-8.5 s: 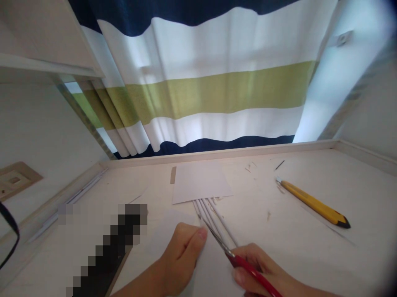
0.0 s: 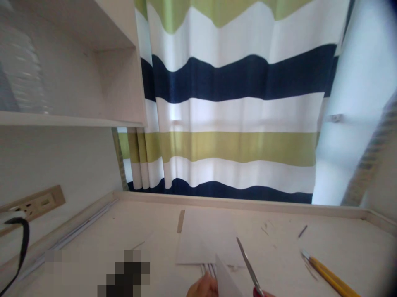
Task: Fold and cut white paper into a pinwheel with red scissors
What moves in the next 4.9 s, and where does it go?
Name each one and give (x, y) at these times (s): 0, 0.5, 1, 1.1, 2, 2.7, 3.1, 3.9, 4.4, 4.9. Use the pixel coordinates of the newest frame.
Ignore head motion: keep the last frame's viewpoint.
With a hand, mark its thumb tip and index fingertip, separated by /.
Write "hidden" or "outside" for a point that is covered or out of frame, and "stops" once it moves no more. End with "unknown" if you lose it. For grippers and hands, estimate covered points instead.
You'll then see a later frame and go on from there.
red-handled scissors: hidden outside (265, 279) (263, 276) (261, 269) (268, 276) stops
folded white paper triangle: hidden outside (227, 293) (225, 288) outside outside outside outside outside outside

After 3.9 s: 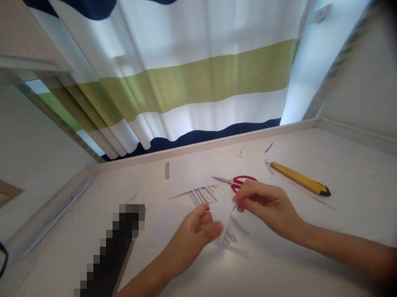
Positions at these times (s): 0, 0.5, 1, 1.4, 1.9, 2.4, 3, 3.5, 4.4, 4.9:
folded white paper triangle: (222, 214) (224, 220) (227, 220) (227, 219) (228, 221) (231, 217) (233, 218) (234, 221) (237, 223) (237, 219)
left hand: (222, 222)/(226, 202) (222, 224)/(227, 225) (223, 226)/(224, 236) (222, 229)/(226, 234) (224, 233)/(232, 242) (220, 231)/(222, 233) (215, 232)/(222, 229) (218, 237)/(218, 229) (216, 229)/(220, 231) (218, 218)/(215, 222)
right hand: (239, 200)/(235, 203) (241, 204)/(230, 199) (231, 213)/(229, 212) (230, 215)/(232, 209) (232, 220)/(228, 222) (237, 214)/(237, 217) (239, 217)/(241, 219) (241, 222)/(244, 223) (241, 219)/(243, 223) (234, 201)/(240, 213)

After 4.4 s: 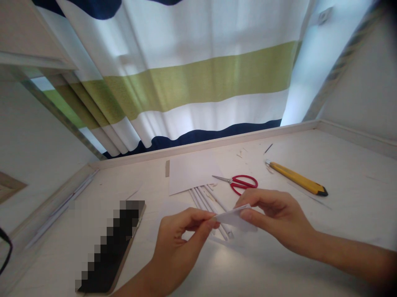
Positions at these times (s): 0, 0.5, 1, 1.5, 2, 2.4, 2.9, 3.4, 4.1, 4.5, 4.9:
red-handled scissors: (234, 181) (234, 181) (234, 181) (234, 181) (234, 181) (234, 181) (234, 181) (233, 185) (234, 171) (229, 193) (233, 190)
folded white paper triangle: (234, 218) (234, 214) (227, 206) (223, 202) (222, 200) (222, 197) (218, 198) (214, 220) (217, 222) (223, 231) (218, 226)
left hand: (214, 223)/(218, 224) (216, 213)/(213, 217) (211, 206)/(208, 209) (210, 202)/(207, 206) (210, 201)/(208, 205) (210, 199)/(208, 203) (207, 197)/(211, 199) (209, 209)/(214, 219) (213, 216)/(213, 209) (223, 227)/(222, 215) (225, 219)/(230, 232)
right hand: (239, 214)/(240, 218) (232, 197)/(237, 209) (228, 197)/(234, 204) (232, 198)/(237, 203) (233, 199)/(233, 202) (233, 197)/(229, 197) (231, 197)/(224, 185) (237, 186)/(240, 181) (234, 179)/(235, 175) (226, 221)/(228, 205) (225, 219)/(230, 205)

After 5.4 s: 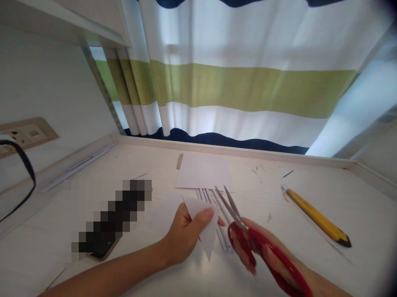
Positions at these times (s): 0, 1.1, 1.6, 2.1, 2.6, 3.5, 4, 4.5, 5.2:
red-handled scissors: (243, 229) (237, 243) stops
folded white paper triangle: (207, 223) (204, 231) stops
left hand: (214, 208)/(220, 229) (210, 212)/(216, 232) (211, 213)/(215, 233) (210, 213)/(215, 234) (210, 213)/(214, 235) (210, 212)/(214, 233) stops
right hand: (255, 249)/(234, 238) (240, 256)/(226, 255) (243, 260)/(228, 261) (243, 261)/(228, 262) (246, 266)/(230, 260) (244, 265)/(229, 261) (249, 267)/(234, 262) (239, 254)/(233, 262) (237, 257)/(234, 266)

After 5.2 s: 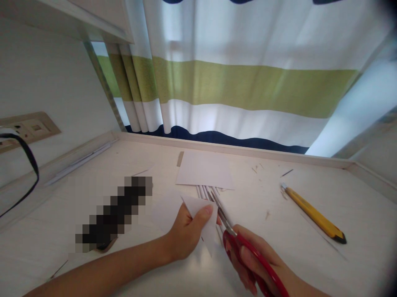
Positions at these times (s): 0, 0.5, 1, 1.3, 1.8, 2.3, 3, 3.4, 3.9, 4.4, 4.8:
red-handled scissors: (236, 235) (264, 195) (254, 197) (252, 196) (245, 205) (248, 198) (247, 202) (255, 194) (252, 197) (246, 201) (246, 201)
folded white paper triangle: (206, 224) (209, 226) (211, 215) (207, 211) (203, 205) (219, 212) (216, 212) (222, 205) (217, 202) (218, 208) (220, 213)
left hand: (213, 205)/(215, 226) (219, 214)/(228, 227) (219, 211)/(227, 206) (201, 194)/(223, 207) (204, 188)/(215, 201) (220, 206)/(216, 201) (224, 210)/(220, 212) (220, 202)/(222, 207) (215, 194)/(215, 201) (219, 203)/(208, 216) (220, 206)/(205, 220)
right hand: (236, 249)/(233, 258) (270, 192)/(259, 213) (257, 197)/(253, 212) (254, 197)/(249, 213) (245, 206)/(239, 219) (246, 198)/(241, 211) (236, 214)/(240, 209) (244, 201)/(246, 200) (238, 211)/(241, 203) (236, 216)/(240, 211) (235, 214)/(241, 210)

